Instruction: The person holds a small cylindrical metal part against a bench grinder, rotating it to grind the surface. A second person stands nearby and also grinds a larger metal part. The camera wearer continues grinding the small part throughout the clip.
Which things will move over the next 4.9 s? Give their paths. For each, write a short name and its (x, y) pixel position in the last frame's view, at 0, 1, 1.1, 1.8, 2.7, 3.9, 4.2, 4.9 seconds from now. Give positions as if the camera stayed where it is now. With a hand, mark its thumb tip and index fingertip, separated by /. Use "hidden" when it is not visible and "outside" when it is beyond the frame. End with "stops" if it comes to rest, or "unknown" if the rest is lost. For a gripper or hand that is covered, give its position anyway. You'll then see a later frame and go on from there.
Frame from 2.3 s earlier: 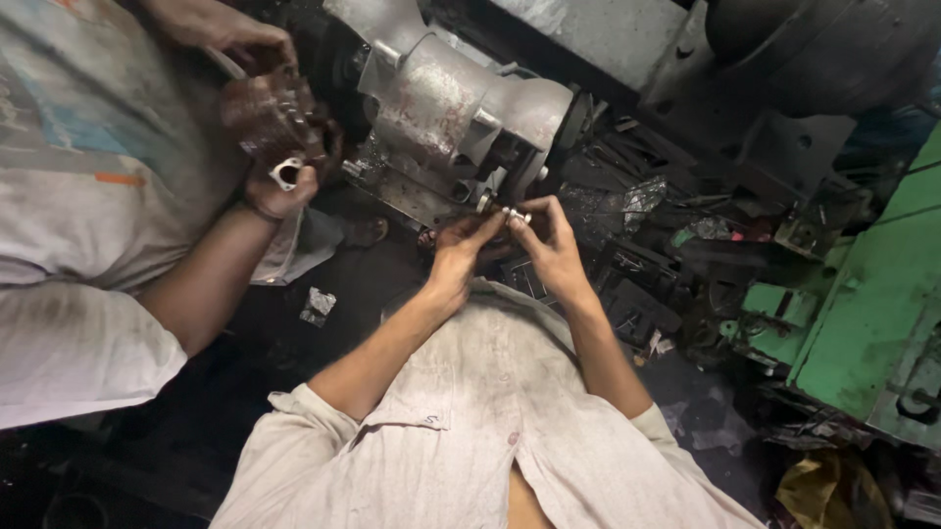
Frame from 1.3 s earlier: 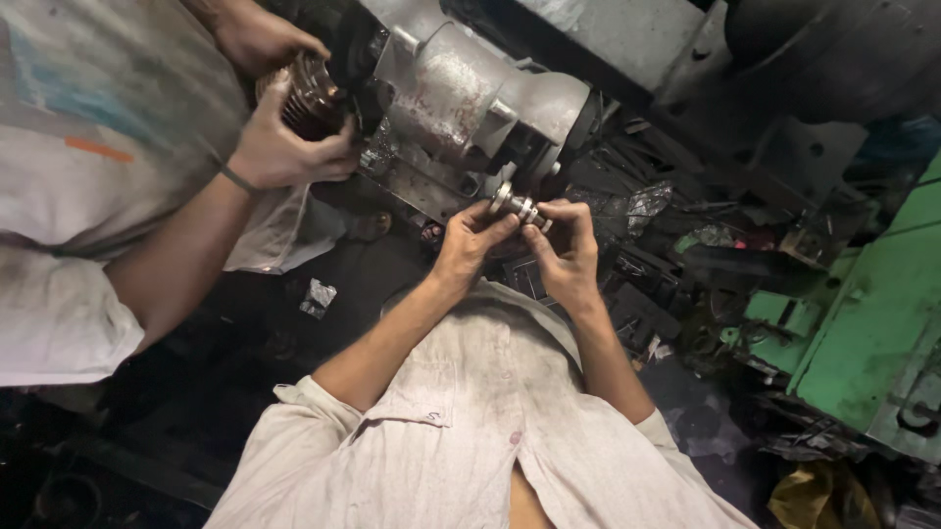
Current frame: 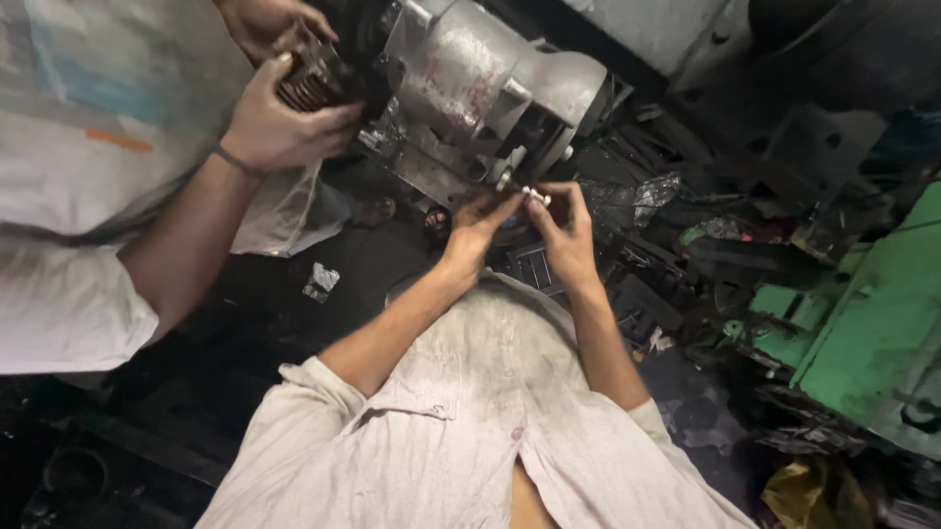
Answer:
right hand: (532, 204)/(538, 192) (537, 213)/(554, 193) (537, 223)/(550, 198) (534, 191)/(535, 188) (531, 205)/(540, 192) (532, 195)/(541, 190) (530, 198)/(542, 191) (543, 222)/(576, 197)

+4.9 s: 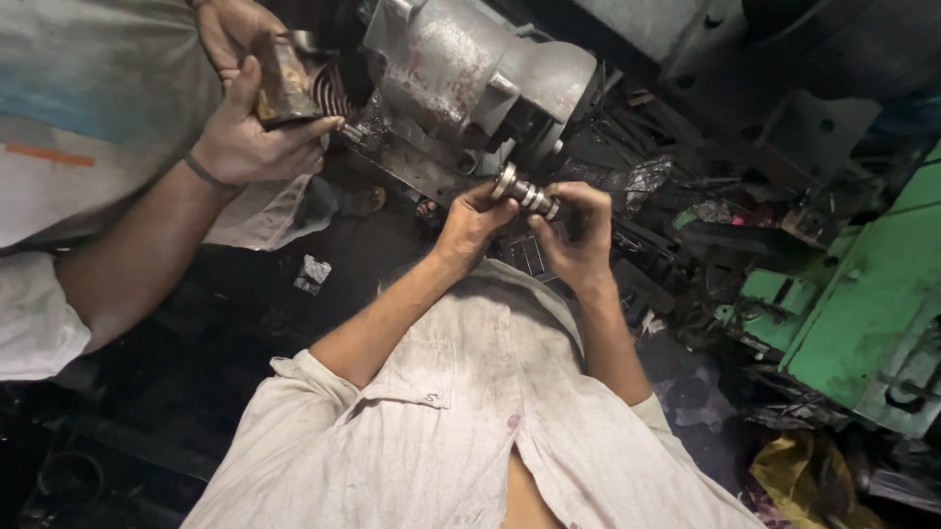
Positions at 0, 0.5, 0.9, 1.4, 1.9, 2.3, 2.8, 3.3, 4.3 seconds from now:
small steel camshaft: (525, 194) (514, 177) (513, 177) (518, 193) (514, 179) stops
left hand: (516, 202)/(524, 188) (505, 181)/(511, 185) (503, 183)/(512, 187) (514, 205)/(519, 192) (504, 183)/(513, 183) (506, 188)/(511, 190) (511, 194)/(518, 191) (506, 185)/(512, 184) (506, 185)/(513, 186)
right hand: (533, 218)/(565, 193) (527, 183)/(530, 185) (522, 190)/(531, 183) (528, 219)/(549, 202) (524, 185)/(531, 181) (525, 193)/(536, 184) (536, 196)/(545, 189) (526, 191)/(537, 186) (526, 185)/(537, 183)

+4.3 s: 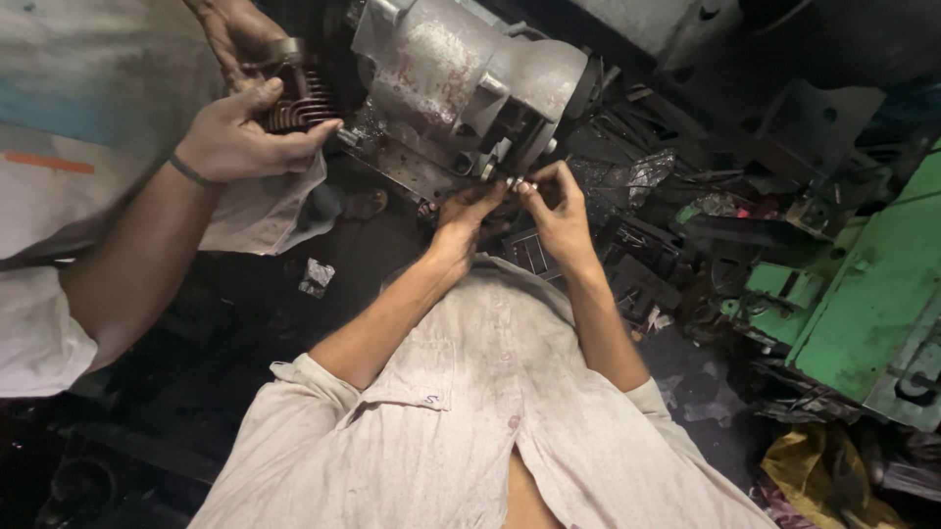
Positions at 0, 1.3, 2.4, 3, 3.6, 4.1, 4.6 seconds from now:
small steel camshaft: (509, 181) (510, 180) (516, 199) (506, 180) (503, 179) (512, 193) (509, 178)
left hand: (499, 185)/(507, 185) (500, 184)/(506, 184) (511, 207)/(513, 189) (501, 184)/(505, 186) (503, 186)/(504, 179) (504, 198)/(511, 191) (496, 185)/(505, 182)
right hand: (521, 184)/(531, 182) (523, 184)/(530, 180) (528, 213)/(542, 203) (519, 187)/(528, 183) (514, 198)/(533, 188) (524, 205)/(537, 193) (518, 187)/(529, 183)

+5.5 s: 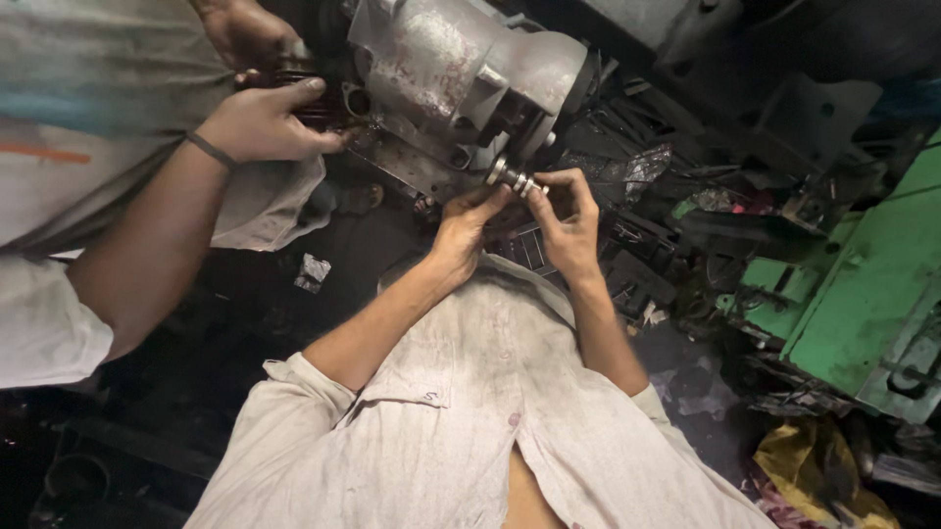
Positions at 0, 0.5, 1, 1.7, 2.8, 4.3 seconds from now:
right hand: (531, 191)/(539, 180) (525, 173)/(525, 176) (519, 187)/(526, 178) (519, 192)/(528, 181) (527, 199)/(538, 188) (520, 182)/(525, 175)

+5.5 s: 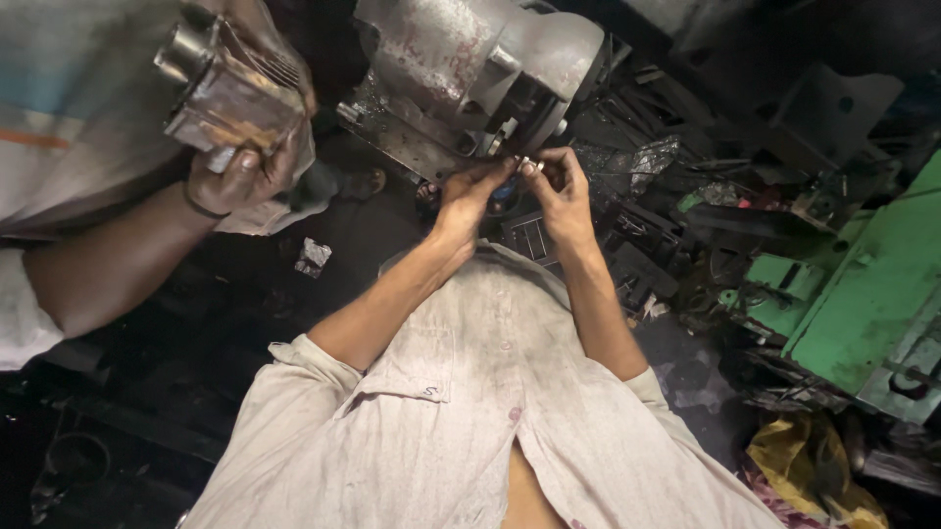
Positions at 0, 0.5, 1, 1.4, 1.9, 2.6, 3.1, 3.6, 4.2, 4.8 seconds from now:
small steel camshaft: (518, 159) (520, 173) (514, 163) (519, 164) (526, 176) (519, 165) (519, 170) (519, 161) (516, 172) (514, 161)
left hand: (506, 165)/(516, 166) (515, 189)/(523, 174) (502, 168)/(514, 167) (511, 170)/(516, 170) (517, 192)/(529, 177) (511, 172)/(517, 170) (513, 180)/(522, 177) (508, 169)/(517, 166) (508, 183)/(521, 166) (505, 165)/(514, 171)
right hand: (526, 169)/(534, 163) (530, 194)/(546, 178) (520, 172)/(528, 164) (526, 178)/(534, 166) (535, 199)/(551, 181) (525, 177)/(535, 165) (527, 188)/(540, 174) (526, 174)/(534, 164) (522, 193)/(542, 179) (524, 171)/(532, 163)

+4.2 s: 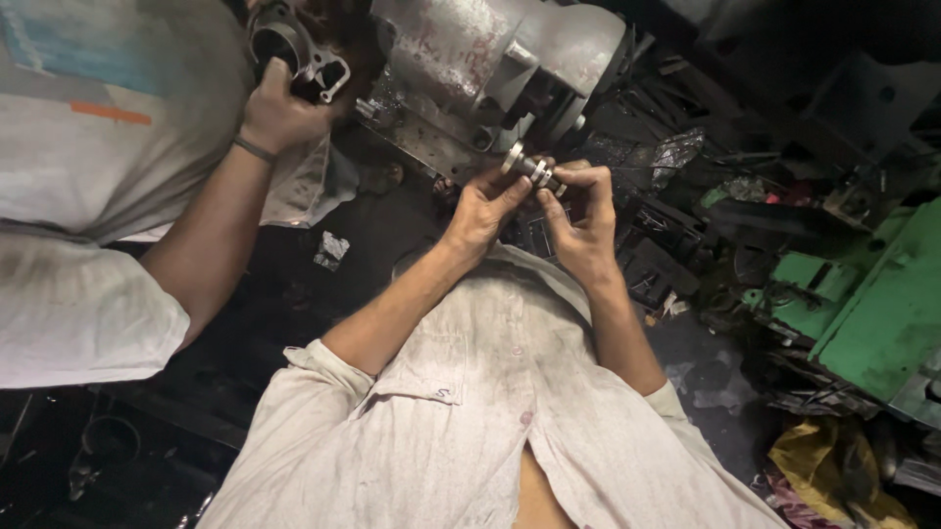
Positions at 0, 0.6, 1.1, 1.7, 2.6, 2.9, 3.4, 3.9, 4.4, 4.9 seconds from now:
left hand: (525, 182)/(539, 165) (523, 164)/(532, 169) (530, 176)/(537, 172) (528, 166)/(534, 166) (526, 180)/(534, 178) (526, 169)/(532, 172) (524, 173)/(532, 171) (521, 175)/(527, 171) (526, 171)/(533, 165) (538, 197)/(544, 174)
right hand: (540, 193)/(561, 178) (542, 169)/(550, 161) (545, 185)/(564, 171) (543, 170)/(554, 161) (543, 191)/(556, 178) (545, 171)/(553, 160) (538, 182)/(550, 168) (539, 175)/(548, 164) (542, 174)/(550, 165) (550, 199)/(569, 179)

